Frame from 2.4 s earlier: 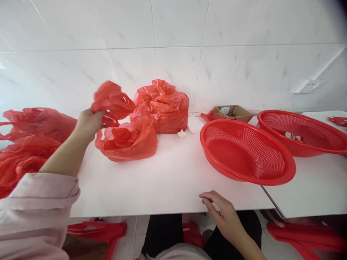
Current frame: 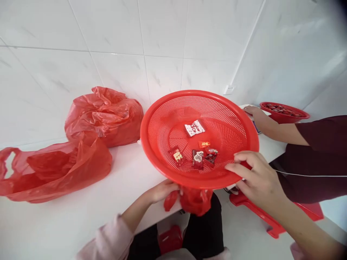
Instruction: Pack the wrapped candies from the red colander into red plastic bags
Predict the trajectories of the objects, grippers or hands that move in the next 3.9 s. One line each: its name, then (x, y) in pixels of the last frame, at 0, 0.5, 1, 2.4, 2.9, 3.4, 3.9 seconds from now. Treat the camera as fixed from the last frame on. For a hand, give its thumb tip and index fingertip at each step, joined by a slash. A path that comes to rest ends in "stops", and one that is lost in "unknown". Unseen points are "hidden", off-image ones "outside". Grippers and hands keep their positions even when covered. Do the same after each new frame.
small red plastic bag: (192, 200) (105, 218) (127, 222) (155, 201) (152, 194) (137, 210) (135, 215)
red plastic colander: (198, 139) (167, 172) (175, 159) (191, 146) stops
left hand: (183, 185)/(182, 190) (93, 219)/(98, 218) (114, 220)/(109, 235) (107, 201)/(102, 199) (123, 193)/(121, 188) (123, 210)/(132, 191) (98, 204)/(100, 197)
right hand: (239, 169)/(227, 168) (208, 197)/(196, 199) (206, 184)/(196, 178) (190, 195)/(179, 196) (195, 205)/(189, 215) (151, 203)/(144, 199) (174, 184)/(166, 176)

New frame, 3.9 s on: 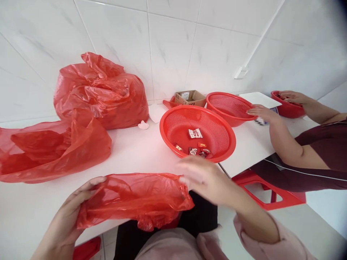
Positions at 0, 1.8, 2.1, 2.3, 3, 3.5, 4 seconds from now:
small red plastic bag: (138, 199) (150, 184) (148, 185) (148, 186) (144, 188) (137, 192) (137, 196)
red and gold candy packet: (178, 148) (178, 148) (178, 139) (177, 132) (161, 152) (147, 169) (148, 173)
left hand: (99, 189)/(99, 181) (128, 190)/(132, 168) (124, 191)/(128, 169) (123, 191)/(127, 170) (124, 191)/(128, 169) (126, 191)/(130, 169) (128, 192)/(133, 170)
right hand: (181, 173)/(172, 164) (177, 146)/(176, 141) unknown

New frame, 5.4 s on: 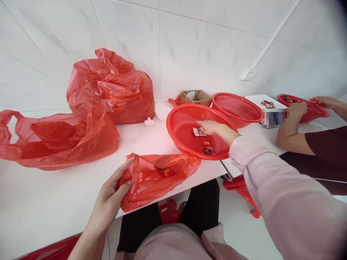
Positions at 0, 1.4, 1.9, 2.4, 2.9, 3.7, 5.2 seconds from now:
small red plastic bag: (156, 178) (148, 183) (146, 181) (145, 181) (153, 180) (147, 181) (144, 183)
white candy packet with red print: (200, 131) (141, 155) (145, 179) (142, 182) stops
small orange-red candy: (206, 143) (206, 143) (206, 143) (206, 143) (195, 146) (167, 155) (156, 166)
dark red and black candy: (208, 150) (208, 150) (208, 150) (208, 150) (207, 151) (160, 163) (141, 189)
left hand: (133, 178)/(133, 159) (132, 178)/(133, 159) (131, 177)/(130, 157) (128, 181)/(125, 158) (130, 182)/(128, 159) stops
right hand: (201, 134)/(196, 124) (159, 140)/(157, 145) (159, 172)/(147, 159) (170, 194)/(155, 173) (207, 156)/(202, 148) (160, 169)/(158, 164) (157, 164)/(144, 156)

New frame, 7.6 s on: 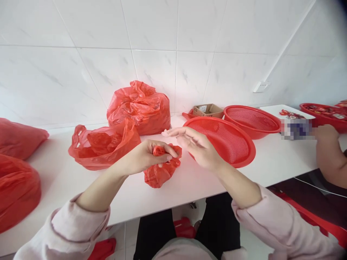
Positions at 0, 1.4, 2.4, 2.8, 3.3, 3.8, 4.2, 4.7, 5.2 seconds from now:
small red plastic bag: (162, 168) (168, 181) (170, 189) (169, 179) (166, 201) (159, 174) (165, 181) (159, 188) (162, 188)
left hand: (173, 154)/(175, 159) (152, 155)/(164, 154) (171, 176)/(171, 170) (155, 153)/(160, 156) (173, 170)/(174, 179) (164, 165)/(166, 164) (166, 172)/(164, 172) (161, 168)/(155, 160) (165, 176)/(164, 172)
right hand: (176, 148)/(171, 147) (167, 146)/(166, 151) (166, 139)/(167, 145) (180, 133)/(176, 136) (156, 149)/(156, 153) (171, 162)/(168, 158) (168, 168)/(164, 164) (164, 174)/(164, 176) (167, 176)/(169, 176)

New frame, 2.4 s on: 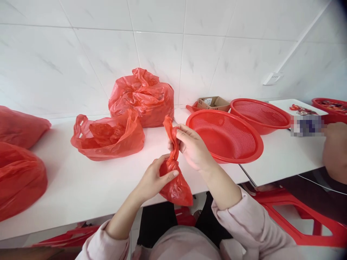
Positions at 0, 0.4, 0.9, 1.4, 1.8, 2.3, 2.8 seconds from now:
small red plastic bag: (176, 182) (175, 173) (171, 194) (164, 167) (170, 174) (164, 181) (166, 181)
left hand: (176, 169)/(175, 163) (160, 145)/(165, 148) (179, 163)/(179, 173) (169, 158)/(171, 157) (171, 165)/(169, 165) (166, 161)/(159, 152) (169, 169)/(168, 165)
right hand: (173, 131)/(173, 137) (188, 125)/(183, 128) (162, 141)/(161, 145) (176, 155)/(174, 151) (173, 161)/(169, 157) (169, 166)/(169, 169) (172, 169)/(174, 169)

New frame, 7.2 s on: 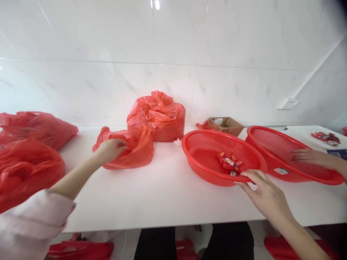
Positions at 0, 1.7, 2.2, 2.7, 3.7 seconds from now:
red plastic colander: (223, 157) (215, 153) stops
small red plastic bag: hidden (84, 168) (32, 131) (120, 164) (183, 192)
open red plastic bag with handles: (129, 153) (126, 155) (131, 152) (113, 145) (113, 145)
right hand: (239, 180)/(241, 175) (137, 155)/(135, 154) (146, 153)/(146, 149) (163, 147)/(160, 142) (195, 206)/(188, 181)

